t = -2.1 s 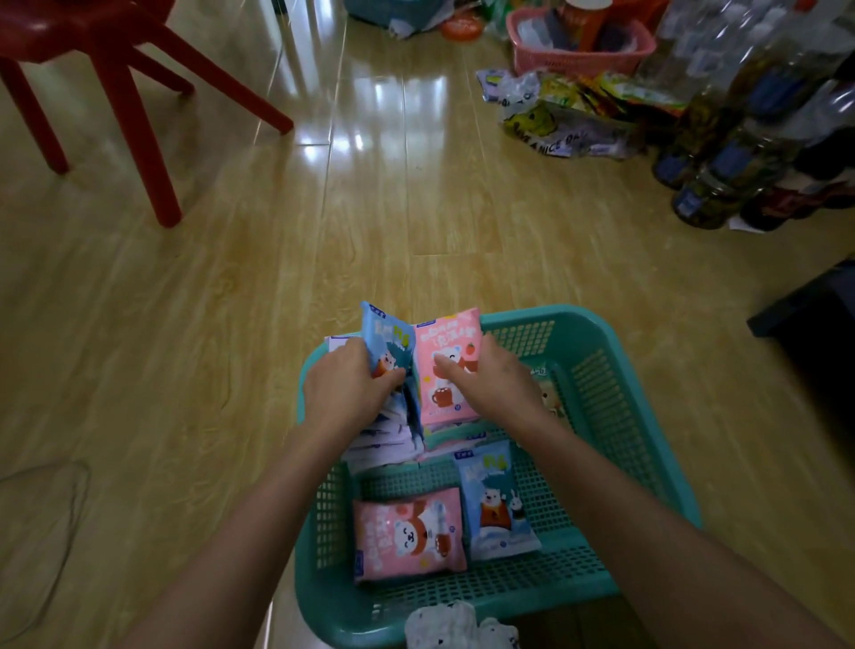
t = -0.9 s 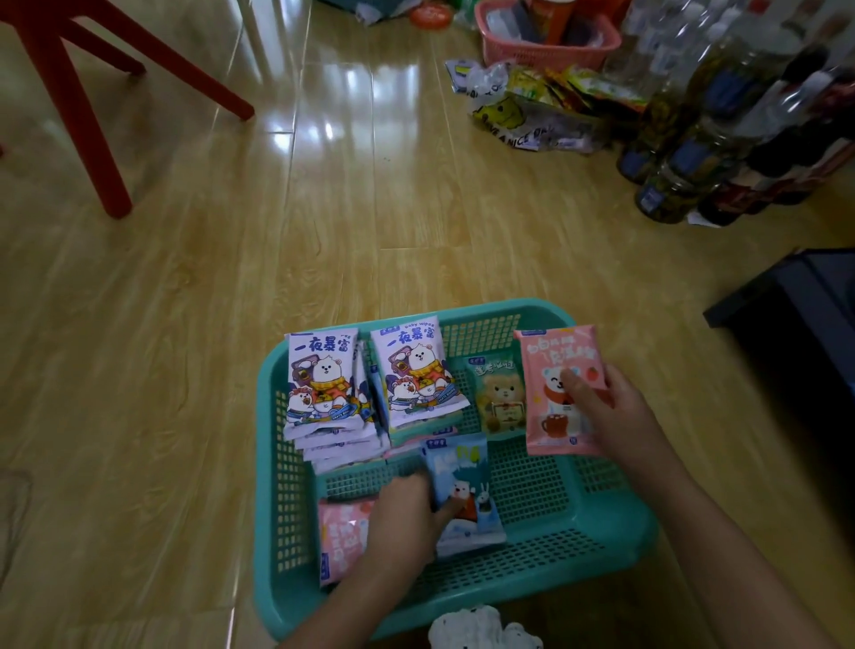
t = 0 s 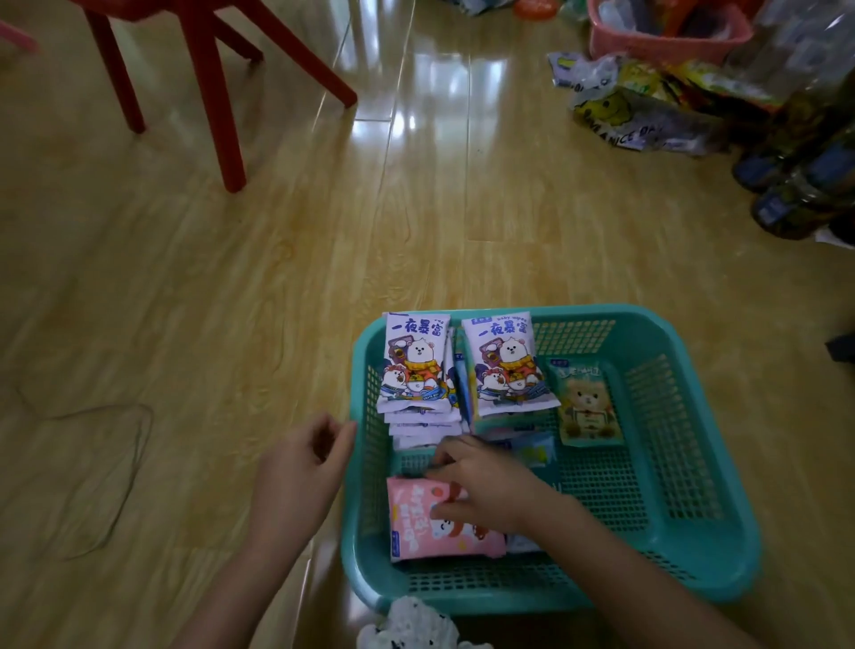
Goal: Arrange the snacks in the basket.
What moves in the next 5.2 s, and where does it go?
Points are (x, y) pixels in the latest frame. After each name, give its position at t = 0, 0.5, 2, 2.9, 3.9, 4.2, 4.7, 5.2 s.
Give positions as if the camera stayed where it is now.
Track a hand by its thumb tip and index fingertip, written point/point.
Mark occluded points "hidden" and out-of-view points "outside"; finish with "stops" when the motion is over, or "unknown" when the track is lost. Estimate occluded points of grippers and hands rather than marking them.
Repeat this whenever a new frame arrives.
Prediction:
pink snack packet: (441, 518) (472, 497) stops
purple snack packet: (415, 361) (419, 356) (579, 493) (618, 479) (618, 479) (618, 479) (618, 479) hidden
purple snack packet: (508, 363) (505, 360) (617, 494) hidden hidden hidden hidden hidden
purple snack packet: hidden hidden (426, 368) (426, 368) (442, 364) (490, 390) (566, 438) (646, 472)
green bear snack packet: hidden hidden (507, 373) (507, 373) (558, 344) (589, 383) (586, 387) (607, 374)
left hand: (361, 420)/(341, 449) (436, 346)/(392, 341) (574, 485)/(574, 462) (506, 404)/(489, 423) (446, 377)/(413, 370) (500, 409)/(465, 362) (549, 427)/(532, 386) (620, 477)/(601, 468)
right hand: (430, 504)/(429, 472) (497, 357)/(538, 340) (625, 471)/(638, 462) (561, 350)/(560, 356) (548, 334)/(566, 335) (582, 375)/(587, 373) (582, 381)/(614, 371) (661, 366)/(658, 365)

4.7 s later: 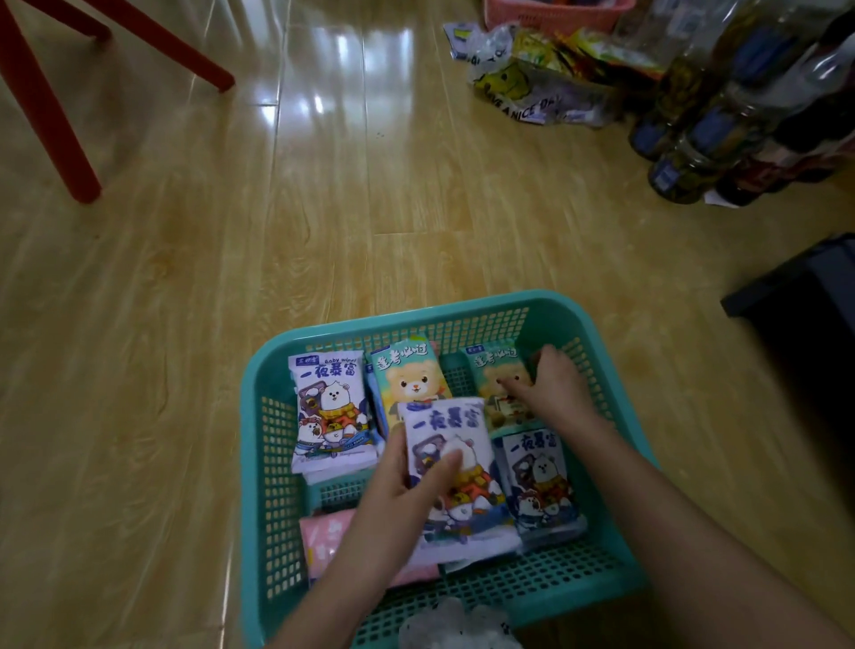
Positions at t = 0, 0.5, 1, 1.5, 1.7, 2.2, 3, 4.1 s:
purple snack packet: (457, 479) (560, 480) (549, 507) (549, 507) (549, 507) (549, 507) hidden hidden
purple snack packet: (333, 408) (333, 408) (336, 405) (338, 407) (335, 400) (420, 443) (558, 475) (552, 475)
green bear snack packet: (412, 379) (412, 379) (411, 398) (399, 391) (450, 369) (510, 380) stops
left hand: (459, 446)/(440, 399) (545, 473)/(527, 466) (338, 414)/(304, 394) (358, 405)/(305, 395) (356, 398)/(320, 403) (417, 426)/(370, 397) (552, 466)/(525, 492) (362, 412)/(332, 420)
right hand: (502, 375)/(533, 359) (571, 355)/(569, 353) (415, 382)/(440, 359) (391, 388)/(423, 344) (454, 356)/(456, 366) (512, 369)/(530, 372) (586, 367)/(585, 366) (417, 395)/(444, 379)

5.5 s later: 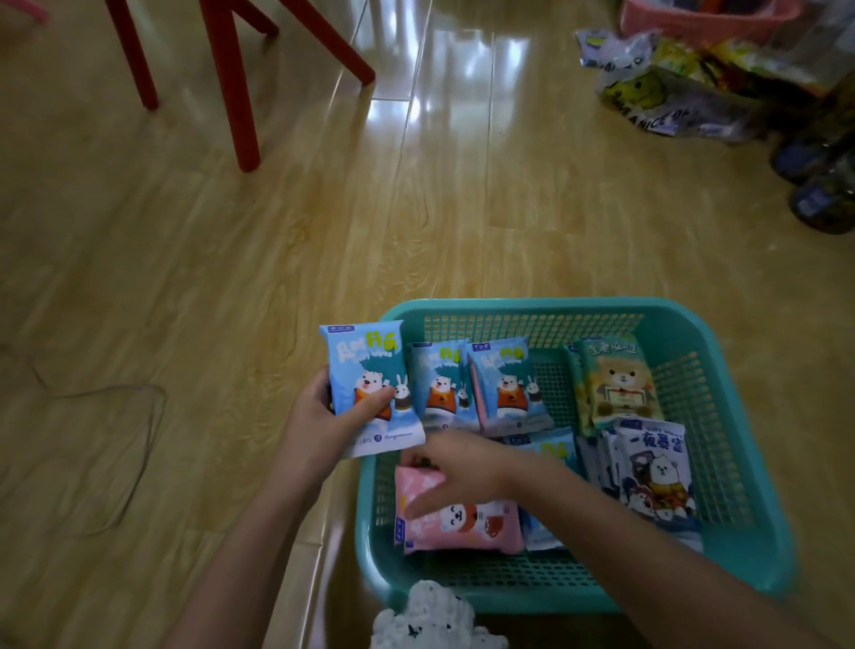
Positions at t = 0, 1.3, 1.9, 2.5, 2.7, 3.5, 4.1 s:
blue snack packet: (373, 387) (557, 494) (557, 494) hidden hidden hidden hidden
pink snack packet: (458, 511) (476, 519) stops
blue snack packet: (509, 385) (509, 385) (511, 382) (565, 503) (562, 507) hidden hidden
blue snack packet: (444, 384) (444, 384) (446, 384) (448, 395) (472, 414) (586, 529) (584, 523)
pink snack packet: hidden hidden hidden (522, 404) (522, 404) (522, 404) (505, 394)
left hand: (396, 389)/(376, 373) (530, 425)/(507, 434) (461, 394)/(417, 364) (453, 384)/(427, 372) (465, 397)/(456, 394) (537, 459)/(506, 477) (456, 420)/(418, 376)
right hand: (402, 510)/(403, 466) (580, 392)/(569, 386) (495, 386)/(538, 357) (561, 478)/(568, 480) (554, 489)/(583, 493) (567, 397)/(568, 406) (495, 411)/(527, 400)

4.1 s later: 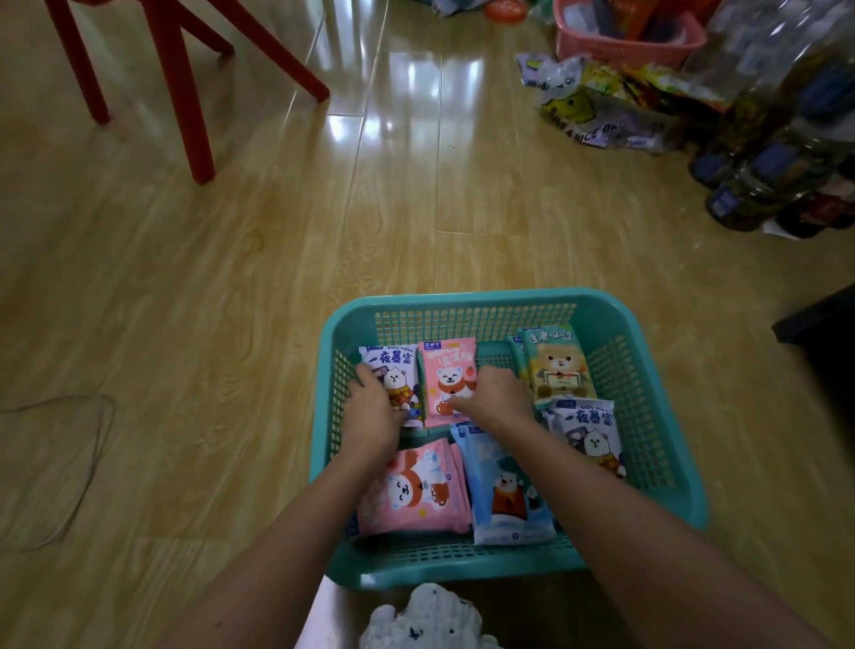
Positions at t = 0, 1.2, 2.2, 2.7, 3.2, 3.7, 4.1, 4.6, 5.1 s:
pink snack packet: (449, 380) (389, 497) (426, 494) (426, 494) (426, 494) (426, 494) (426, 494) (426, 494) (407, 495)
purple snack packet: (393, 383) (310, 402) (598, 459) (599, 445) (599, 445) (599, 445) (599, 445) (599, 445) (595, 465)
green bear snack packet: hidden (451, 381) (451, 381) (449, 384) (444, 382) (568, 351) hidden hidden hidden
green bear snack packet: hidden (393, 390) (393, 390) (396, 385) (400, 386) (468, 348) (566, 347) (587, 358) (582, 359)
left hand: (407, 410)/(370, 371) (306, 397)/(306, 391) (594, 454)/(563, 463) (407, 389)/(373, 377) (414, 400)/(382, 385) (452, 350)/(459, 350) (558, 353)/(553, 358) (576, 329)/(540, 345) (356, 466)/(362, 467)
right hand: (443, 399)/(474, 389) (394, 464)/(392, 448) (673, 363)/(662, 360) (456, 367)/(474, 368) (435, 397)/(463, 388) (585, 342)/(583, 353) (609, 343)/(611, 340) (640, 384)/(657, 355) (644, 445)/(639, 414)

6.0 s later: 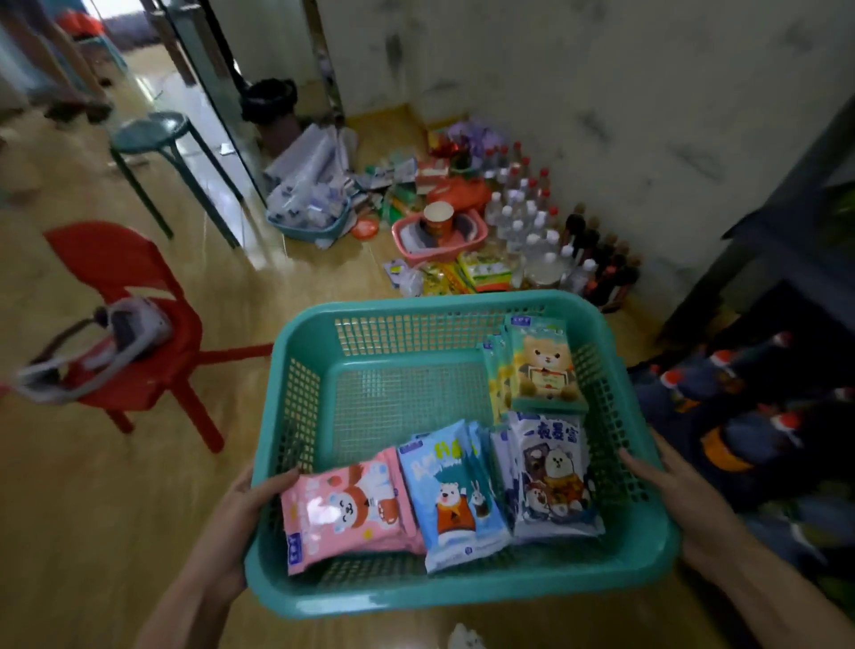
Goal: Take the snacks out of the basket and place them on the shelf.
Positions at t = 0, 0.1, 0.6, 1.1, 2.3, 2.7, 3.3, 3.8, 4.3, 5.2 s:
teal plastic basket: (457, 448) (501, 436) hidden hidden hidden hidden hidden hidden hidden hidden
blue snack packet: (453, 495) (497, 494) hidden hidden hidden hidden hidden hidden hidden hidden
purple snack packet: (554, 475) (631, 486) hidden hidden hidden hidden hidden hidden hidden hidden
green bear snack packet: (544, 364) (616, 345) hidden hidden hidden hidden hidden hidden hidden hidden
left hand: (300, 478)/(309, 452) (296, 450)/(311, 422) (843, 455)/outside unknown
right hand: (615, 449)/(613, 419) (704, 470)/(701, 430) unknown

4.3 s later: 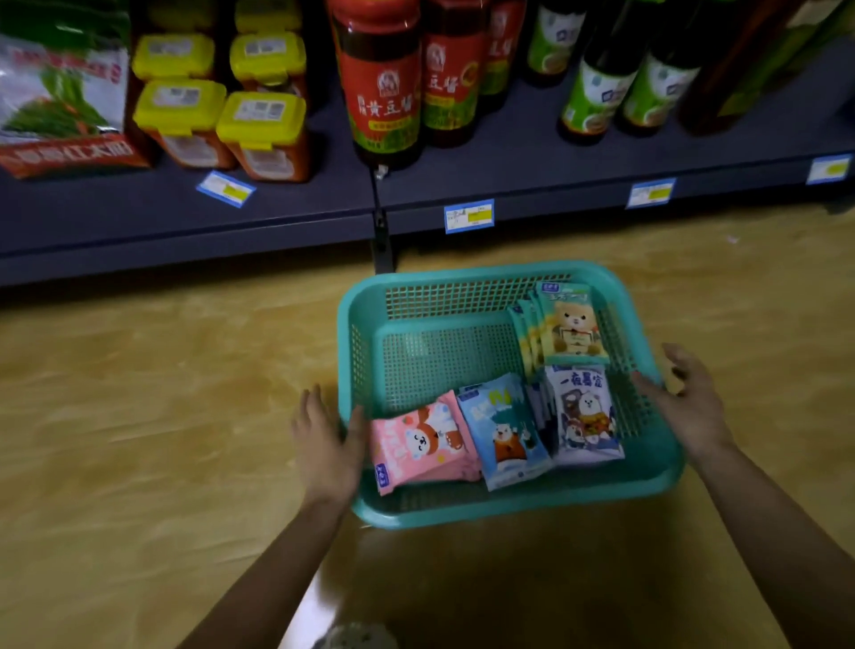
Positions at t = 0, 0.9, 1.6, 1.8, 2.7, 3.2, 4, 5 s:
stack of pink snack packets: hidden (428, 440) (426, 413) (373, 319) hidden hidden hidden hidden
stack of blue snack packets: hidden (496, 430) (512, 410) (546, 316) hidden hidden hidden hidden
left hand: (364, 404)/(342, 381) (445, 455)/(416, 410) (411, 428)/(410, 409) (345, 359)/(344, 316) unknown
right hand: (636, 374)/(654, 351) (473, 430)/(522, 399) (502, 404)/(519, 370) (534, 314)/(549, 270) unknown

